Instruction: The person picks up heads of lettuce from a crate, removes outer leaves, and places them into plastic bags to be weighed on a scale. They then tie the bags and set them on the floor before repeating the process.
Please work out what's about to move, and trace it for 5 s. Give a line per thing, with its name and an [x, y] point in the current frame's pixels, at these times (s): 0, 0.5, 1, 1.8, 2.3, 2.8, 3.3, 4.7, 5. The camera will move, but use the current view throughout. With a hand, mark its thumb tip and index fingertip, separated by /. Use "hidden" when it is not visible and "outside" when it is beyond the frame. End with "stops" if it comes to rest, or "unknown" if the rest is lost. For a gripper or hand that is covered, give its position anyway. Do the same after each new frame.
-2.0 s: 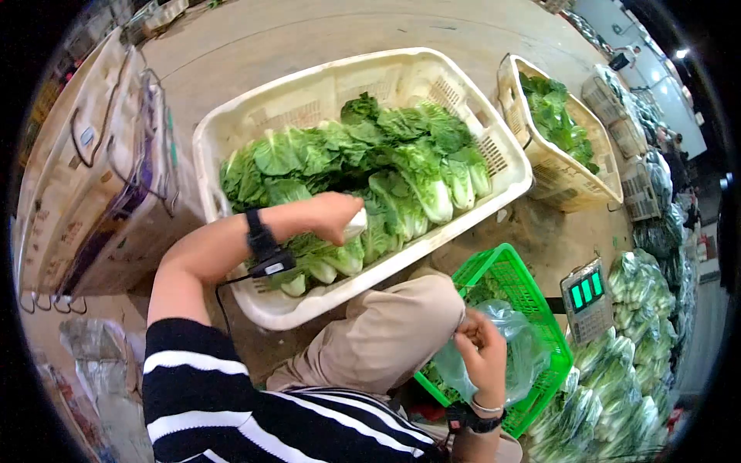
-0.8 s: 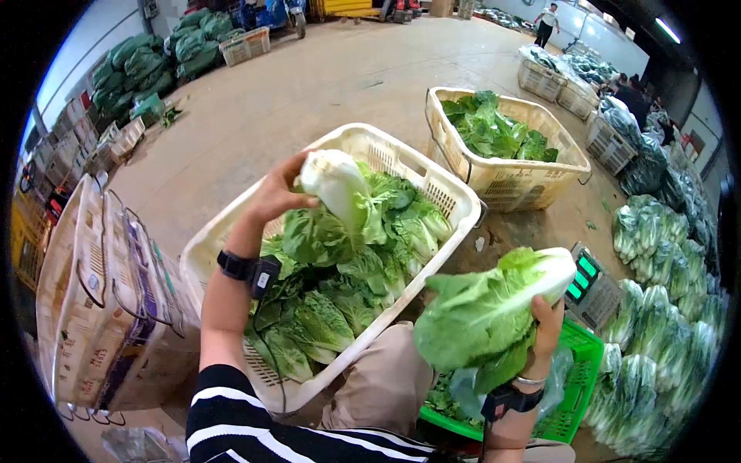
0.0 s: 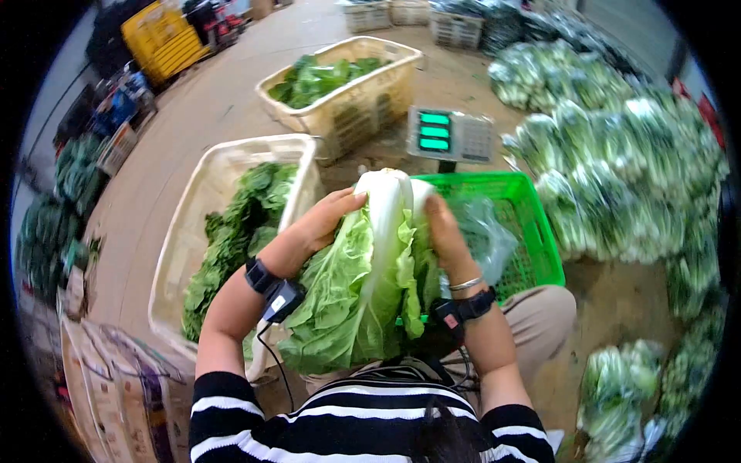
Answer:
clear plastic bag: [477, 241] [477, 241] [477, 241] [454, 262] [458, 252] [465, 238] [445, 214] [407, 234] [407, 234]
broad-leafed lettuce head: [421, 231] [425, 265] hidden hidden hidden hidden hidden hidden hidden
large lettuce head: [359, 275] [385, 276] [473, 247] [455, 254] [455, 246] [466, 233] [443, 230] hidden hidden
lettuce head: hidden hidden hidden hidden hidden hidden hidden [268, 180] [286, 176]
left hand: [365, 192]/[377, 192] [451, 214]/[419, 205] [517, 211]/[511, 227] [408, 301]/[409, 284] [419, 265]/[408, 256] [400, 222]/[394, 218] [383, 194]/[384, 192] [268, 187]/[266, 162] [260, 156]/[268, 156]
right hand: [424, 195]/[406, 191] [430, 237]/[424, 231] [506, 248]/[493, 251] [506, 246]/[500, 262] [504, 244]/[496, 250] [545, 189]/[551, 195] [532, 173]/[533, 163] [323, 188]/[324, 161] [287, 155]/[297, 140]

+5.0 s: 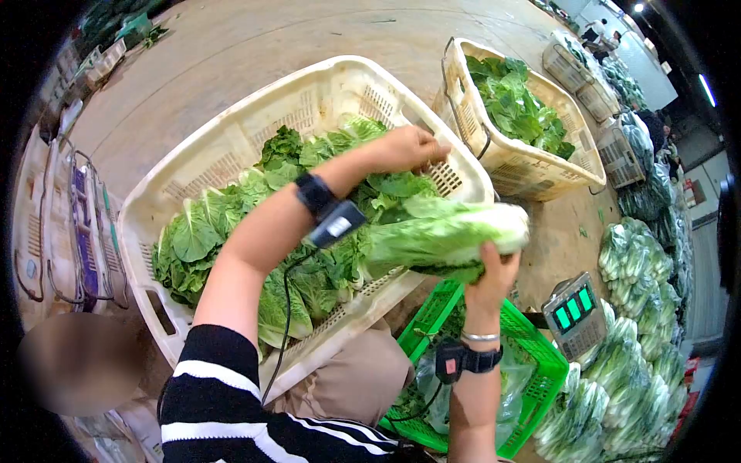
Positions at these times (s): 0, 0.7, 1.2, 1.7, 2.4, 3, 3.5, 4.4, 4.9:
clear plastic bag: [480, 388] [480, 388] [480, 388] [480, 388] [480, 388] [480, 388] [480, 388] [480, 388] [494, 414]
lettuce head: [446, 237] [520, 307] outside outside outside outside [418, 411] outside outside
long lettuce head: hidden [428, 180] [296, 447] outside outside outside [301, 412] outside [565, 449]
torn lettuce leaf: hidden hidden hidden hidden hidden outside [632, 131] hidden hidden
left hand: [440, 174]/[444, 176] [431, 160]/[436, 141] [309, 428]/[324, 342] outside/[308, 442] outside/[349, 455] outside/[369, 438] [267, 300]/[365, 300] [565, 449]/[576, 418] outside/[523, 449]
right hand: [487, 240]/[506, 219] [500, 293]/[551, 270] [384, 434]/[475, 351] outside/[328, 461] outside outside/[465, 445] [599, 170]/[631, 131] outside/[535, 436] outside/[552, 452]

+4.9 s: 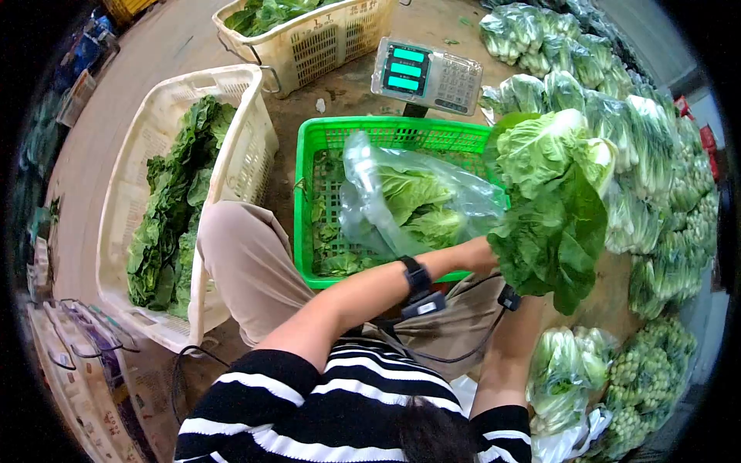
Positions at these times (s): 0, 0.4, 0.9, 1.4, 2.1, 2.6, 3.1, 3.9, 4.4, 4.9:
clear plastic bag: [417, 203] [401, 224] [407, 210] [399, 207] [382, 195] [390, 200] [389, 195] [425, 196] [391, 193] [422, 179]
lettuce head: [562, 214] [466, 158] [413, 188] [381, 203] [370, 186] [368, 187] [368, 187] hidden hidden hidden
long lettuce head: [535, 185] [441, 161] [393, 210] [370, 214] [356, 189] [365, 197] [365, 197] hidden hidden hidden
left hand: [500, 253]/[506, 230] [369, 184]/[324, 142] [355, 191]/[323, 184] [335, 187]/[340, 187] [313, 143]/[312, 161] [320, 138]/[320, 148] [320, 144]/[324, 148] [347, 149]/[350, 157] [168, 128]/[170, 134] [182, 132]/[177, 142]
right hand: [546, 225]/[533, 206] [490, 157]/[508, 129] [413, 214]/[403, 186] [377, 244]/[351, 226] [356, 216]/[329, 199] [413, 203]/[417, 195] [418, 202]/[418, 195] [378, 193]/[381, 169] [320, 175]/[335, 175] [184, 110]/[189, 108]

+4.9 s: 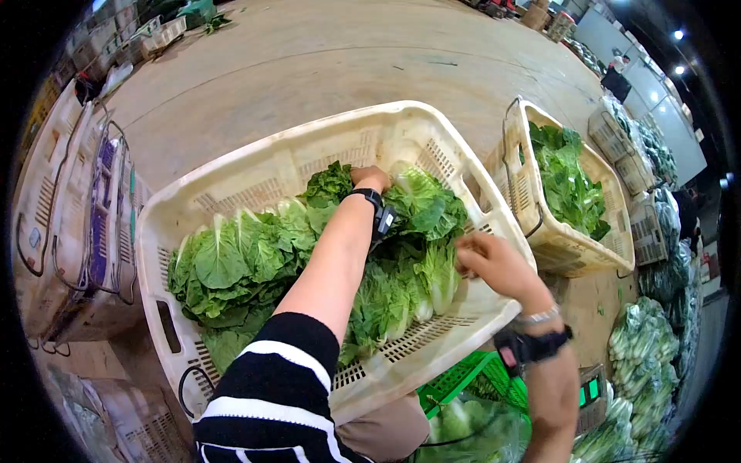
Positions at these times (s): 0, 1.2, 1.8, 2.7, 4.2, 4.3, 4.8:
clear plastic bag: [475, 431] [475, 431] [475, 431] [475, 431] [475, 431] [475, 431] outside
bunch of lettuce heads: [365, 197] [455, 301] [472, 301] outside outside outside [488, 459]
left hand: [389, 179]/[371, 174] [359, 185]/[357, 179] [350, 178]/[347, 170] outside/[548, 401] outside [506, 462]/[498, 458] outside/[501, 455]
right hand: [471, 272]/[469, 262] [492, 296]/[484, 267] [487, 293]/[480, 271] outside/[564, 407] outside outside outside

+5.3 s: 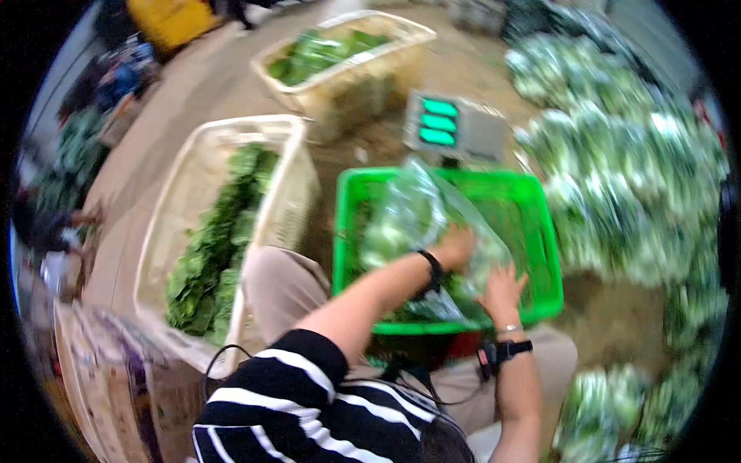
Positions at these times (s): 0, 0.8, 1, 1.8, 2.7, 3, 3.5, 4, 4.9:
clear plastic bag: [431, 237] [456, 227] [449, 238] [385, 223] [426, 239] stops
bunch of lettuce heads: [446, 249] [471, 241] [452, 249] stops
bunch of lettuce heads: [240, 161] [240, 161] [240, 161] [240, 161] [244, 159] [209, 147] [269, 156] [466, 254] [506, 343]
left hand: [463, 268]/[476, 236] [472, 264]/[485, 218] [426, 267]/[430, 232] [217, 170]/[221, 177] [222, 151]/[226, 160] [204, 144]/[196, 144] [228, 123]/[236, 110] [265, 165]/[267, 152] [468, 315]/[504, 295]
right hand: [488, 282]/[499, 264] [577, 238]/[565, 215] [574, 242]/[565, 218] [354, 208]/[358, 198] [301, 198]/[300, 191] [276, 175]/[279, 158] [247, 138]/[273, 89] [455, 220]/[490, 186] [501, 316]/[517, 249]

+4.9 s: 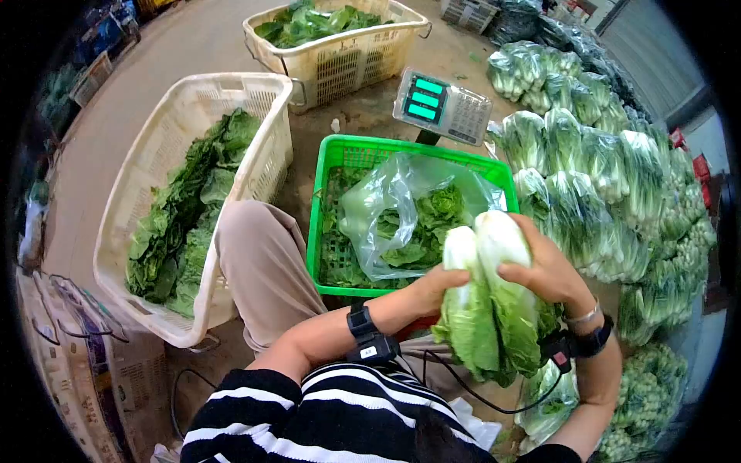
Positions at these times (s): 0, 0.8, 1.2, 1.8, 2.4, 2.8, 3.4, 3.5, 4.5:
clear plastic bag: [415, 214] [415, 214] [415, 214] [386, 210] [400, 223] [413, 200] [418, 228] [416, 226] [353, 217]
bunch of lettuce heads: [496, 299] [401, 216] [380, 224] [383, 205] [381, 216] [405, 215] [408, 224] [408, 224] [392, 220]
left hand: [465, 268]/[491, 257] [368, 205]/[380, 206] [361, 215]/[362, 217] [339, 207]/[311, 188] [309, 177]/[319, 178] [352, 197]/[368, 189] [347, 196]/[356, 195] [339, 173]/[353, 166] [381, 151]/[384, 157]
right hand: [497, 268]/[506, 213] [371, 188]/[372, 184] [363, 206]/[362, 186] [373, 243]/[359, 196] [385, 239]/[366, 191] [379, 231]/[364, 204] [407, 281]/[415, 279] [460, 273]/[470, 273] [378, 211]/[379, 197]

